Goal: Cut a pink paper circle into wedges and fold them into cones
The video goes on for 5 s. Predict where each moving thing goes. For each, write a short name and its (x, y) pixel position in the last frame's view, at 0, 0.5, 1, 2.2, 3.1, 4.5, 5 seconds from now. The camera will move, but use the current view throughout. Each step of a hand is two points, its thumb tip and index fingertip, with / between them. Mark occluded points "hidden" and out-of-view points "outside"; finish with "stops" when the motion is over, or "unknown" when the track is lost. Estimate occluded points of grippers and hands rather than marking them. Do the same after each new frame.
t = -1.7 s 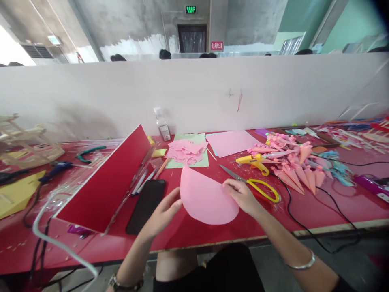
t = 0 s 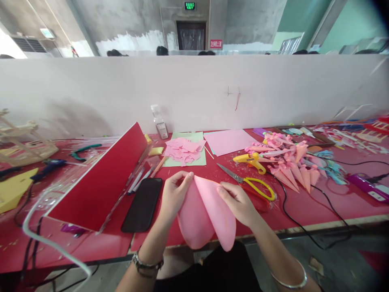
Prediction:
pink paper semicircle: (194, 219) (188, 220) (188, 203) (170, 184) (164, 183) (172, 187) (172, 187)
pink paper wedge: (220, 213) (215, 212) (216, 201) (207, 202) (225, 187) (204, 197) (204, 198)
left hand: (192, 174)/(192, 183) (191, 173)/(190, 183) (189, 183)/(187, 176) (159, 188)/(162, 196) (151, 188)/(145, 178) (203, 198)/(209, 204) (205, 198)/(209, 199)
right hand: (217, 189)/(225, 200) (217, 187)/(225, 198) (225, 182)/(229, 193) (218, 199)/(215, 195) (244, 180)/(242, 181) (210, 191)/(205, 189) (207, 196)/(205, 194)

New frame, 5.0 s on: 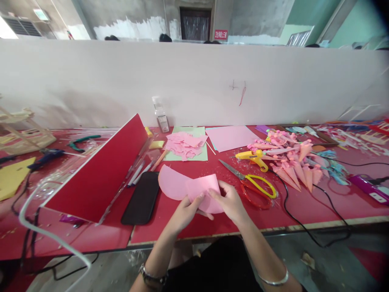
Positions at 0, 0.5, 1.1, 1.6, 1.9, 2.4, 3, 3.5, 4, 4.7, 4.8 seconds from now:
pink paper wedge: (205, 193) (207, 194) (206, 198) (210, 204) (209, 219) (199, 206) (198, 207) (201, 215) (203, 206) (203, 213) (202, 210)
left hand: (206, 194)/(211, 195) (204, 192)/(208, 195) (203, 193)/(207, 207) (200, 199)/(203, 198) (204, 201)/(201, 208) (189, 195)/(188, 204) (188, 196)/(187, 203) (198, 198)/(199, 200) (180, 193)/(182, 192) (196, 201)/(190, 213) (193, 201)/(188, 213)
right hand: (209, 191)/(207, 189) (210, 193)/(207, 187) (208, 191)/(205, 192) (211, 190)/(210, 199) (202, 205)/(210, 214) (215, 184)/(207, 184) (224, 185)/(220, 190) (204, 198)/(205, 206) (216, 190)/(217, 202) (214, 192)/(212, 197) (221, 186)/(218, 191)

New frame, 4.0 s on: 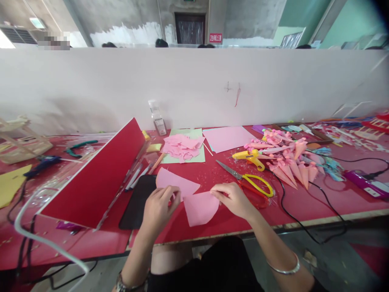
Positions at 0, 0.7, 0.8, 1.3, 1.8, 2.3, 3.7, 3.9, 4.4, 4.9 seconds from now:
pink paper wedge: (201, 208) (201, 215) (200, 211) (207, 194) (200, 189) (196, 197) (212, 198) (211, 196) (222, 183) (240, 176)
pink paper wedge: hidden hidden hidden hidden hidden hidden (194, 208) (193, 208) (197, 196) (189, 189)
left hand: (178, 195)/(180, 195) (194, 203)/(189, 215) (191, 203)/(186, 215) (194, 207)/(193, 207) (196, 203)/(193, 211) (201, 211)/(199, 217) (192, 178)/(188, 193) (192, 178)/(189, 193) (192, 195)/(186, 204) (180, 191)/(177, 204)
right hand: (213, 191)/(215, 202) (212, 193)/(209, 198) (218, 187)/(216, 192) (221, 181)/(220, 188) (200, 209)/(200, 189) (197, 218)/(197, 198) (221, 184)/(224, 194) (221, 184)/(223, 193) (233, 177)/(232, 182) (253, 172)/(251, 174)

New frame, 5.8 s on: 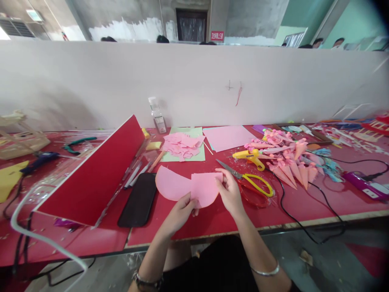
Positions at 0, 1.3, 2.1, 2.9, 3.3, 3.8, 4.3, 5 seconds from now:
pink paper semicircle: (173, 184) (178, 184) (182, 187) (200, 198) (202, 197) (204, 190) (208, 193) (211, 185)
pink paper wedge: (205, 188) (204, 168) (209, 167) stops
pink paper wedge: (204, 191) (204, 168) (209, 167) stops
left hand: (199, 198)/(197, 209) (171, 183)/(162, 170) (174, 173)/(173, 173) (193, 186)/(195, 196) (201, 190)/(198, 202) (199, 185)/(197, 199) (209, 189)/(207, 195) (211, 185)/(207, 190)
right hand: (216, 180)/(215, 172) (212, 174)/(209, 168) (215, 186)/(199, 179) (201, 187)/(207, 191) (202, 187)/(201, 176) (211, 180)/(210, 186) (209, 184)/(212, 187) (217, 168)/(220, 178)

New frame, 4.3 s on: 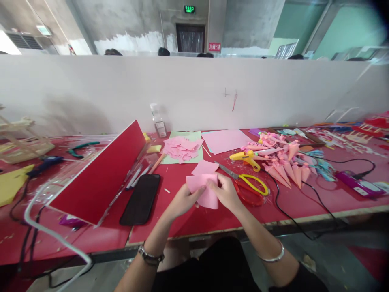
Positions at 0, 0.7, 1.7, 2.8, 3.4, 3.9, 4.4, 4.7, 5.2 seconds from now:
pink paper semicircle: (205, 190) (207, 182) (202, 171) (201, 174) (200, 171) (199, 169) (194, 164) (198, 164) (198, 188)
left hand: (207, 186)/(205, 193) (208, 183)/(205, 188) (203, 170)/(202, 170) (201, 173)/(201, 181) (199, 169)/(198, 177) (197, 167)/(197, 176) (194, 164)/(194, 171) (193, 165)/(194, 169) (199, 176)/(202, 175)
right hand: (207, 182)/(210, 186) (213, 167)/(217, 177) (207, 163)/(213, 172) (206, 168)/(208, 178) (203, 171)/(207, 183) (202, 172)/(206, 183) (203, 172)/(208, 182) (211, 161)/(210, 166) (204, 173)/(209, 179)

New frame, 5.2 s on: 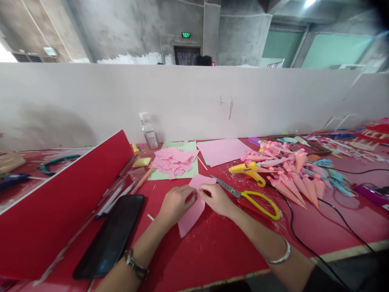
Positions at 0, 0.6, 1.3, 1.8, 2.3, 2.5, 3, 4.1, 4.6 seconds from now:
pink paper semicircle: (191, 213) (195, 191) (193, 214) (196, 205) (196, 205) (191, 216) (197, 188) (202, 194) (196, 192)
left hand: (192, 196)/(196, 194) (169, 181)/(171, 183) (192, 193)/(192, 198) (191, 192)/(181, 202) (189, 192)/(189, 197) (189, 197)/(192, 198) (181, 183)/(185, 183) (197, 202)/(197, 181) (197, 199)/(196, 179)
right hand: (199, 193)/(205, 201) (208, 177)/(213, 187) (199, 198)/(196, 201) (207, 191)/(207, 194) (203, 185)/(207, 195) (197, 192)/(206, 202) (214, 174)/(209, 179) (190, 214)/(191, 192) (190, 210)/(190, 189)

